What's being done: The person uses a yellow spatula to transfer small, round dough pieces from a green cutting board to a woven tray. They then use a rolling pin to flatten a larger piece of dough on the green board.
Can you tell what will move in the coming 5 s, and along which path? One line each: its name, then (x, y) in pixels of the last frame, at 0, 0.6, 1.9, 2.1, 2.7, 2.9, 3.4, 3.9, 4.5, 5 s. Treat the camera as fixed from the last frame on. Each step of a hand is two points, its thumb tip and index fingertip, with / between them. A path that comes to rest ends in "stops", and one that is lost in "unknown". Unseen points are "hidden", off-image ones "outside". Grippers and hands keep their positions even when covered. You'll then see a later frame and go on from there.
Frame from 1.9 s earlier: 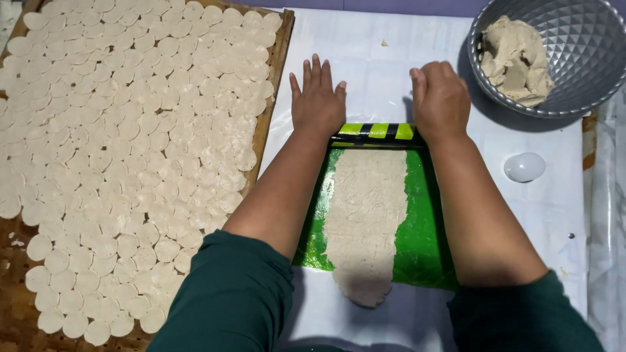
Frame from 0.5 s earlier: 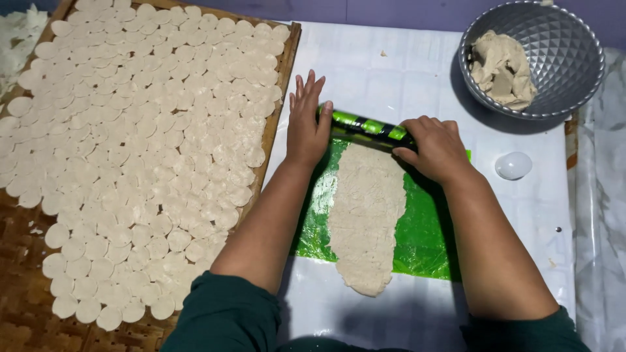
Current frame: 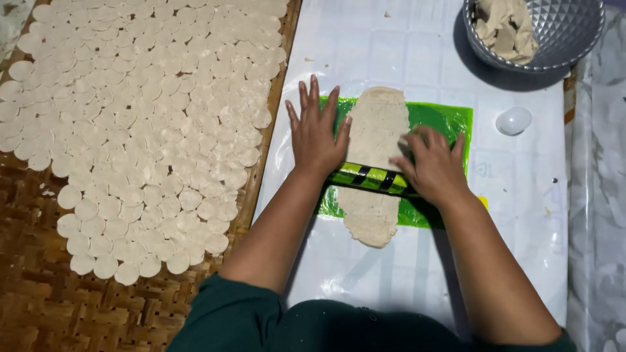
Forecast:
green and black striped rolling pin: (377, 180) (375, 213) (554, 183) stops
yellow plastic spatula: (483, 203) (483, 203) (492, 246) (504, 235) (400, 231) (457, 240) (435, 106) (407, 83) (517, 178) (503, 217)
dough scraps: hidden hidden hidden hidden (376, 238) (379, 237) (373, 212) (316, 154) (391, 93) (347, 100)
left hand: (346, 118)/(334, 89) (346, 226)/(340, 194) (360, 262)/(374, 246) (359, 259)/(374, 242) (361, 256)/(372, 242) (371, 263)/(373, 241) (357, 217)/(356, 212) (309, 154)/(311, 145) (386, 89)/(395, 79) (341, 94)/(337, 80)
right hand: (390, 166)/(403, 139) (388, 240)/(402, 203) (488, 248)/(511, 238) (500, 245)/(508, 233) (391, 230)/(396, 229) (447, 238)/(443, 233) (426, 106)/(430, 103) (402, 87)/(402, 86) (510, 186)/(515, 183) (499, 232)/(539, 214)

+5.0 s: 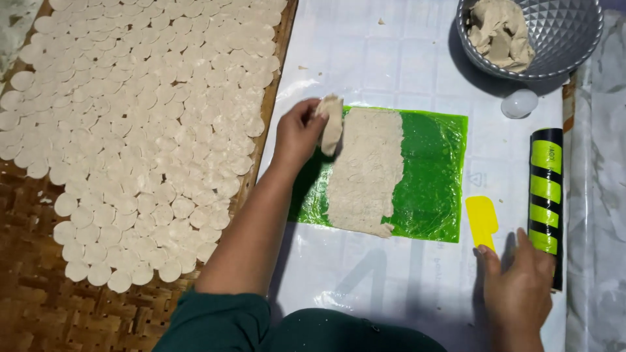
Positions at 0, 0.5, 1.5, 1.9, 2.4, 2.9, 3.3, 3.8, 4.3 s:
green and black striped rolling pin: (546, 205) (546, 205) (363, 175) (363, 194) (348, 145) (350, 158) (344, 179) (352, 190) (358, 222)
dough scraps: (331, 124) (322, 177) (317, 180) (315, 182) (315, 182) (315, 182) hidden hidden hidden
left hand: (325, 117)/(322, 103) (319, 171)/(308, 158) (294, 136)/(284, 103) (310, 186)/(307, 162) (309, 100)/(299, 80) (308, 118)/(293, 94) (303, 165)/(294, 138) (306, 162)/(295, 130) (307, 231)/(301, 204)
right hand: (486, 252)/(524, 234) (550, 252)/(547, 249) (388, 211)/(390, 182) (352, 216)/(367, 180) (353, 116)/(365, 90) (356, 121)/(373, 95) (353, 179)/(370, 149) (367, 162)/(377, 137) (361, 241)/(373, 206)

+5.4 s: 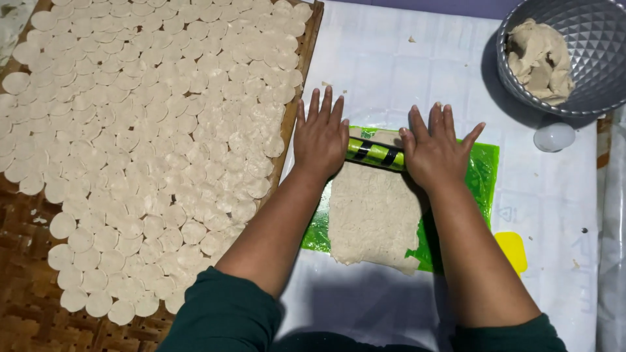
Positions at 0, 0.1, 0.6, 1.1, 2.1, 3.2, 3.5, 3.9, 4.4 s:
green and black striped rolling pin: (379, 154) (382, 145) (376, 133) (380, 164) (381, 127) (380, 275) (433, 252) (578, 224) (592, 245)
left hand: (346, 122)/(338, 96) (347, 107)/(339, 80) (335, 70)/(326, 48) (342, 165)/(334, 133) (308, 84)/(293, 56) (329, 268)/(332, 236) (328, 280)/(326, 247) (338, 289)/(341, 260) (350, 278)/(361, 253)
right hand: (405, 132)/(415, 109) (406, 115)/(418, 94) (402, 156)/(405, 126) (399, 180)/(402, 146) (415, 161)/(419, 135) (400, 286)/(408, 253) (458, 299)/(489, 269) (565, 268)/(616, 259) (512, 286)/(533, 277)

